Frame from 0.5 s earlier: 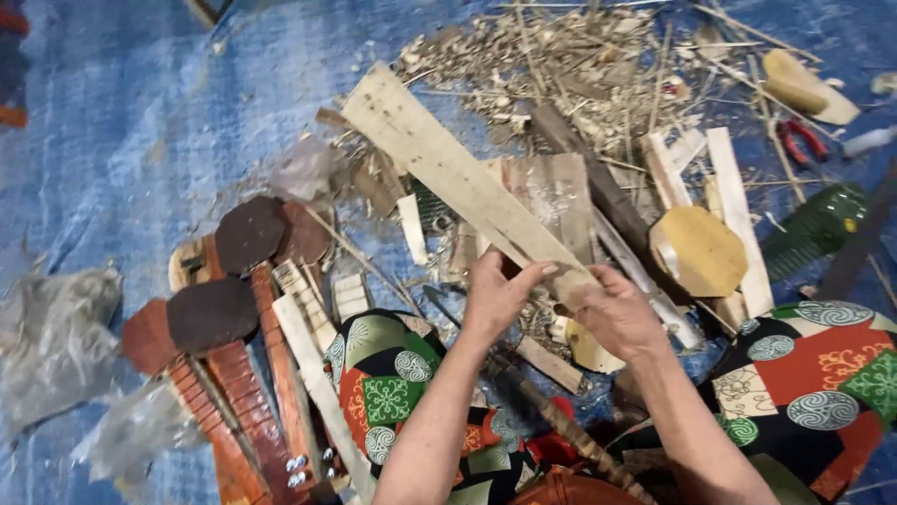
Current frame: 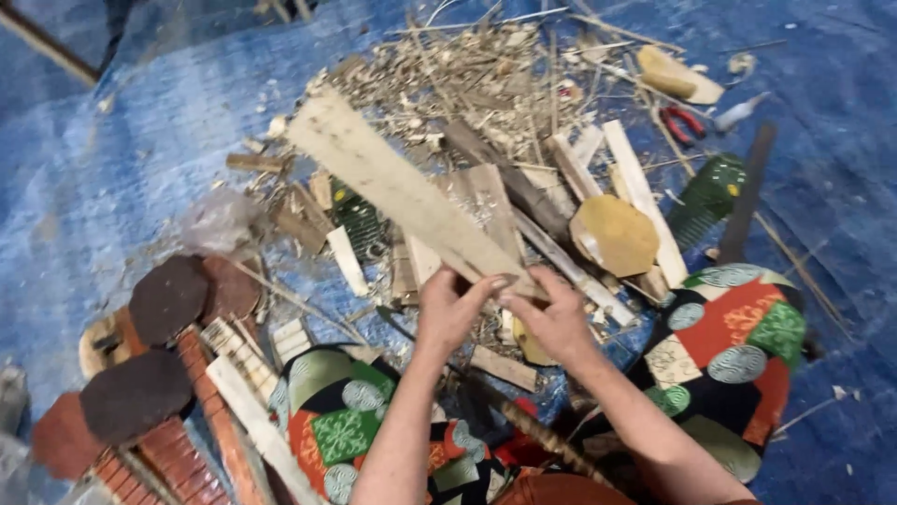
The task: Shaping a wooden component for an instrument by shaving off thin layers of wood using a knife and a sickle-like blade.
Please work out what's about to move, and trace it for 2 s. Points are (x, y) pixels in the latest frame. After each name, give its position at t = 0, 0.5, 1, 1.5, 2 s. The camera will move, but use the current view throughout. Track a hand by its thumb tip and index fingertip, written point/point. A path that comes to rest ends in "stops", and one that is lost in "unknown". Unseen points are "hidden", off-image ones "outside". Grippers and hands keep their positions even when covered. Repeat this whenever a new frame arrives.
long pale wooden slat: (413, 201) (424, 231) (464, 230) (451, 247) (422, 269)
left hand: (502, 288)/(487, 278) (457, 269)/(452, 275) (368, 260)/(359, 237) (354, 255)/(348, 247) (360, 249)/(346, 242)
right hand: (495, 305)/(514, 275) (535, 292)/(540, 264) (557, 279)/(563, 250) (549, 281)/(550, 257) (524, 299)/(525, 281)

